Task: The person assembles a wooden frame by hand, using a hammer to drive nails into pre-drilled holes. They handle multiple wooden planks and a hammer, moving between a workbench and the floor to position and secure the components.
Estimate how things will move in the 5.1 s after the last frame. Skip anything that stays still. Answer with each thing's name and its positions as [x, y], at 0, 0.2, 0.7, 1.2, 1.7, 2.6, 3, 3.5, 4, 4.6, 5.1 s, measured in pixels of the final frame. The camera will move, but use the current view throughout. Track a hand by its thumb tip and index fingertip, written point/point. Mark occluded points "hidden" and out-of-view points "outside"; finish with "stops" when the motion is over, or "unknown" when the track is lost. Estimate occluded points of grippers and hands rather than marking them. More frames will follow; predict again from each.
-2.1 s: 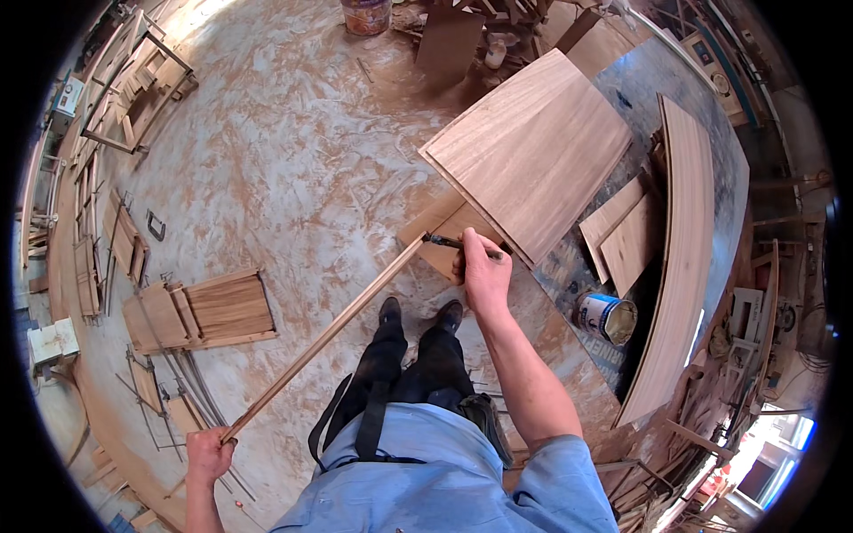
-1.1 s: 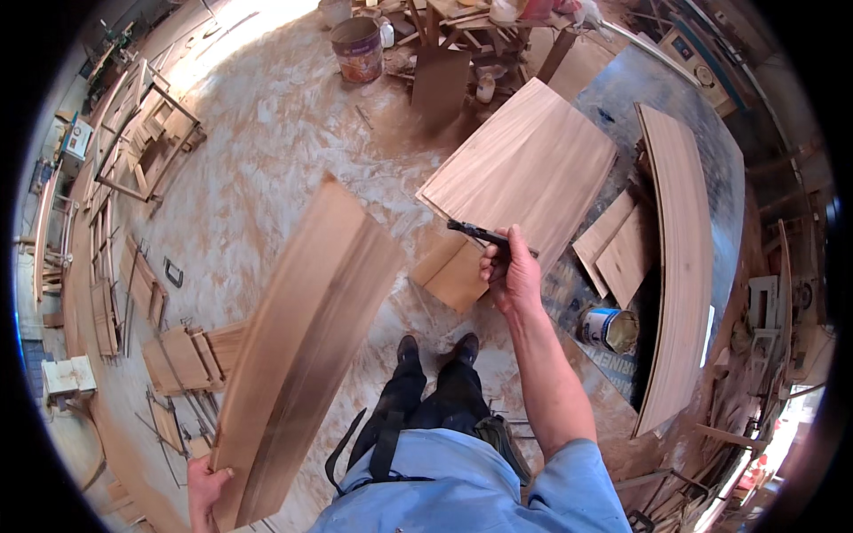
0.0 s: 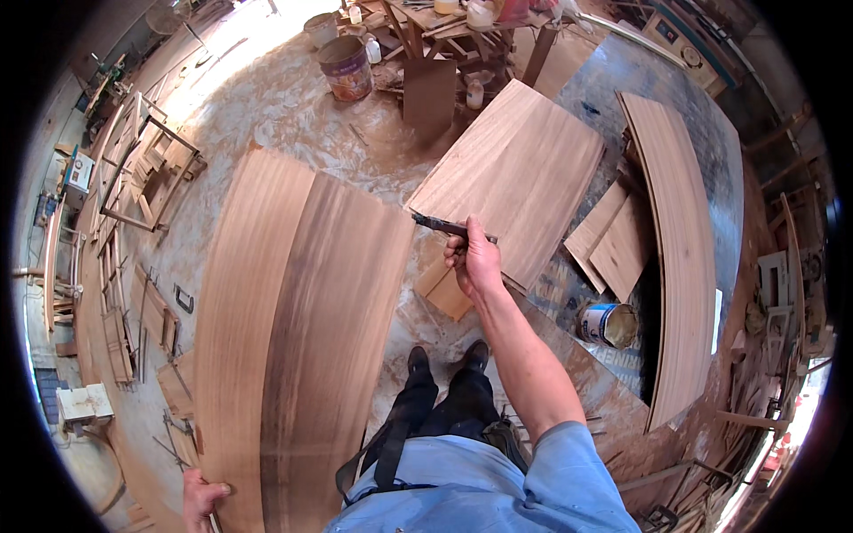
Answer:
two-tone wooden panel: [296, 340] [296, 340] [293, 345] [262, 328] [218, 394] [239, 419] [240, 422] [227, 421] [218, 425] [214, 409] [218, 410]
short black brush: [453, 229] [450, 232] [445, 224] [465, 200] [400, 230] [389, 304] [387, 305] [398, 312] [292, 308] [272, 320] [267, 331]
left hand: [225, 492]/[228, 469] [226, 490]/[229, 467] [227, 490]/[232, 470] [211, 483]/[210, 473] [154, 479]/[147, 463] [164, 480]/[160, 471] [165, 485]/[161, 472] [176, 479]/[170, 469] [203, 469]/[198, 462] [209, 459]/[206, 459] [211, 459]/[207, 456]
right hand: [475, 216]/[459, 226] [467, 220]/[453, 231] [459, 210]/[447, 223] [484, 185]/[471, 195] [407, 212]/[402, 228] [389, 297]/[389, 299] [387, 301]/[387, 300] [400, 305]/[401, 310] [292, 291]/[294, 300] [273, 303]/[275, 313] [259, 324]/[266, 329]

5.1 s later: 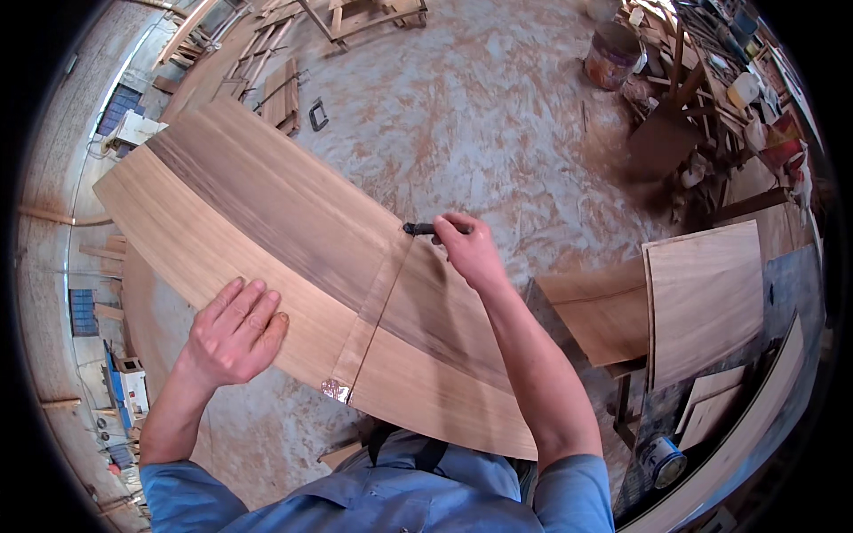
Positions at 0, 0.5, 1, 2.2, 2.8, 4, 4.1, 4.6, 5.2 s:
two-tone wooden panel: [333, 277] [335, 272] [334, 275] [349, 266] [378, 275] [336, 253] [339, 255] [351, 261] [379, 308]
short black brush: [437, 229] [438, 224] [451, 241] [402, 343] [433, 347] hidden hidden hidden [399, 186]
left hand: [274, 321]/[273, 317] [282, 319]/[279, 318] [280, 316]/[279, 315] [306, 294]/[310, 277] [295, 291]/[304, 274] [338, 295]/[335, 288] [340, 298]/[337, 291] [367, 305]/[359, 302] [435, 395]/[427, 380]
right hand: [438, 218]/[434, 226] [445, 213]/[438, 222] [458, 230]/[451, 239] [403, 349]/[399, 336] [426, 348]/[426, 340] [680, 476]/[672, 474] [675, 456]/[666, 453] [669, 401]/[655, 396] [417, 170]/[408, 182]

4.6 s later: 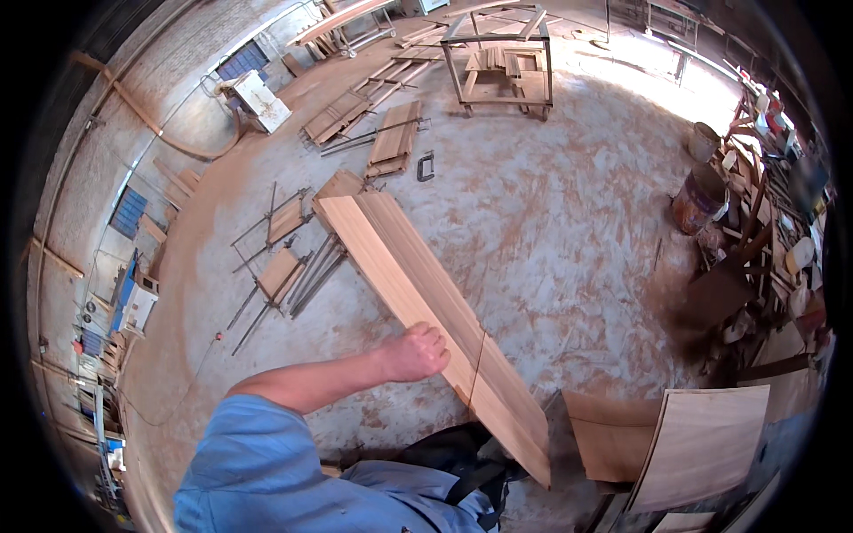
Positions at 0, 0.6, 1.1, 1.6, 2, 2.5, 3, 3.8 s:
two-tone wooden panel: [437, 320] [445, 368] [439, 369] [442, 362] [447, 368] [452, 374] [453, 378] [479, 376]
short black brush: hidden [502, 276] [479, 281] [477, 270] [472, 276] [501, 267] [460, 288] [581, 349]
left hand: [434, 361]/[429, 355] [459, 455]/[459, 440] [459, 476]/[468, 457] [464, 476]/[474, 458] [471, 475]/[481, 457] [470, 473]/[477, 456] [468, 472]/[480, 454] [463, 457]/[465, 450]
right hand: [642, 523]/[631, 517] [522, 269]/[509, 275] [495, 275]/[484, 283] [492, 266]/[479, 272] [482, 269]/[474, 276] [517, 263]/[504, 270] [481, 288]/[465, 286] [598, 363]/[588, 349]

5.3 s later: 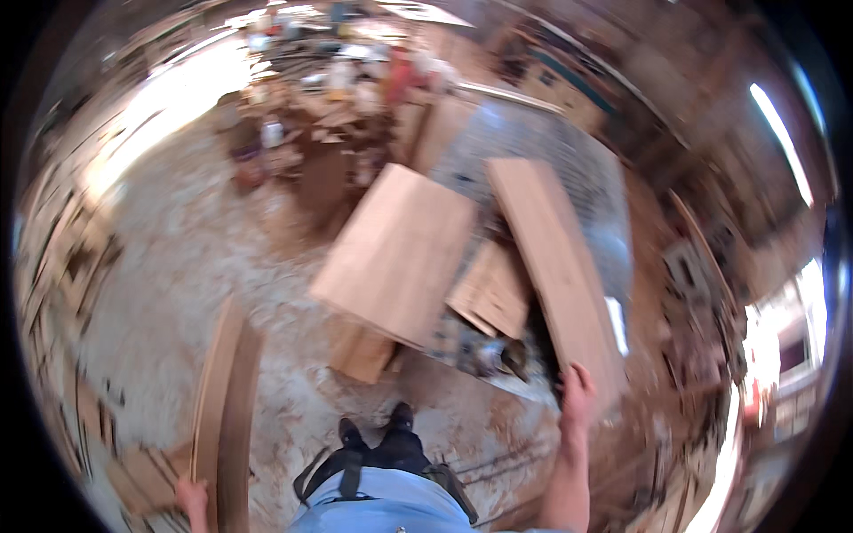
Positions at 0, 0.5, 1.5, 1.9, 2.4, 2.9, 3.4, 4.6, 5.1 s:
two-tone wooden panel: [224, 426] [192, 405] [138, 347] [79, 329] [43, 304] [41, 287] [50, 290] [40, 305] [40, 305]
bundle of slotted wooden rails: hidden [59, 192] [59, 192] [59, 192] [59, 192] [59, 192] [59, 192] [59, 180] [58, 167]
left hand: [206, 481]/[195, 478] [189, 473]/[181, 469] [130, 405]/[126, 409] [85, 393]/[86, 397] [41, 330]/[42, 336] [33, 311]/[35, 314] [37, 311]/[41, 311] [65, 231]/[62, 233] [65, 201]/[60, 203]
right hand: [569, 372]/[567, 367] [455, 383]/[450, 381] [255, 314]/[258, 323] [242, 267]/[249, 274] [199, 196]/[201, 202] [142, 173]/[143, 179] [122, 165]/[126, 169] [152, 154]/[152, 158] [174, 149]/[174, 156]

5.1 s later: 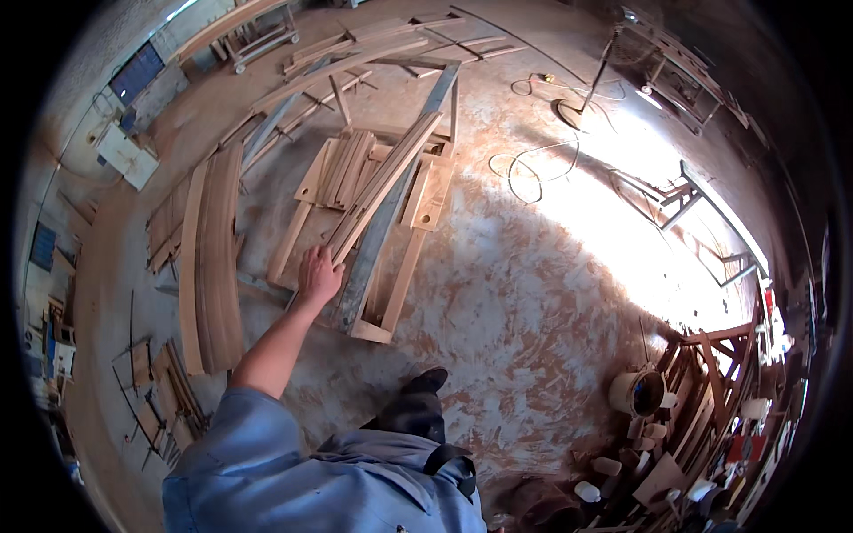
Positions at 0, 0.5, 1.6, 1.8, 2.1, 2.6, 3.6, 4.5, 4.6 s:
bundle of slotted wooden rails: [377, 191] [379, 200] [514, 219] [602, 282] [676, 364] [696, 421] [705, 455] [725, 452] [729, 448]
long thin glue brush: hidden hidden hidden [697, 510] [697, 510] [697, 510] [699, 510] [711, 511] [718, 508]
left hand: [345, 264]/[334, 246] [344, 242]/[331, 242] [414, 286]/[402, 252] [491, 317]/[491, 276] [599, 374]/[613, 337] [655, 408]/[673, 382] [679, 446]/[698, 428] [692, 440]/[709, 426] [694, 438]/[711, 425]
right hand: [497, 529]/[485, 530] [547, 494]/[543, 497] [603, 493]/[597, 490] [649, 510]/[646, 509] [681, 524]/[678, 522] [689, 515]/[683, 515] [693, 513]/[690, 511] [701, 528]/[701, 525] [709, 526]/[709, 524]

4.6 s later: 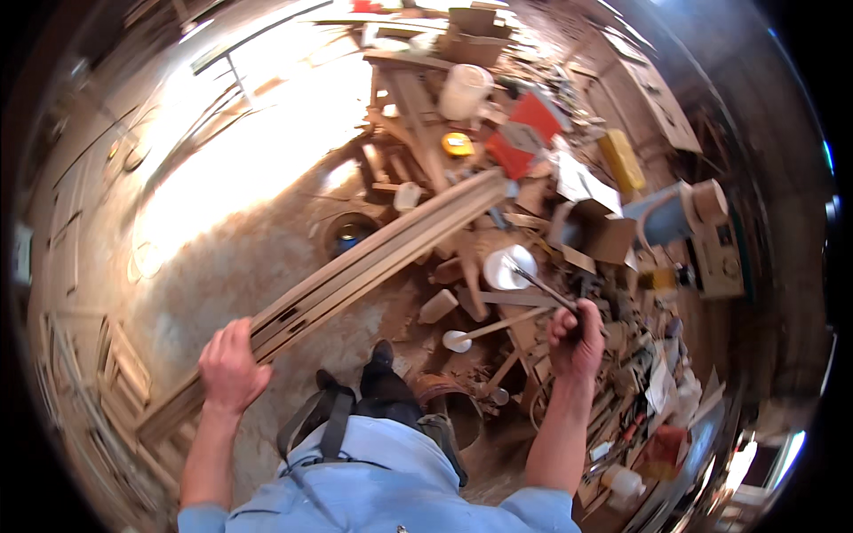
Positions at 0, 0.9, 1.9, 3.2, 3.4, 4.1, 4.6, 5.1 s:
bundle of slotted wooden rails: [320, 293] [220, 342] [236, 353] [294, 309] [315, 293] [328, 302] [292, 332] [282, 347]
long thin glue brush: [546, 289] [275, 358] [233, 385] [495, 341] [555, 307] [539, 279] [554, 283] [357, 355]
left hand: [256, 358]/[248, 322] [209, 375]/[194, 341] [225, 382]/[210, 349] [243, 371]/[229, 335] [245, 365]/[233, 330] [255, 371]/[247, 334] [261, 374]/[251, 338] [260, 379]/[248, 351]
right hand: [589, 303]/[580, 305] [324, 343]/[317, 346] [251, 376]/[258, 371] [519, 361]/[513, 348] [565, 322]/[562, 313] [550, 277]/[544, 278] [588, 289]/[577, 290] [407, 336]/[397, 340]

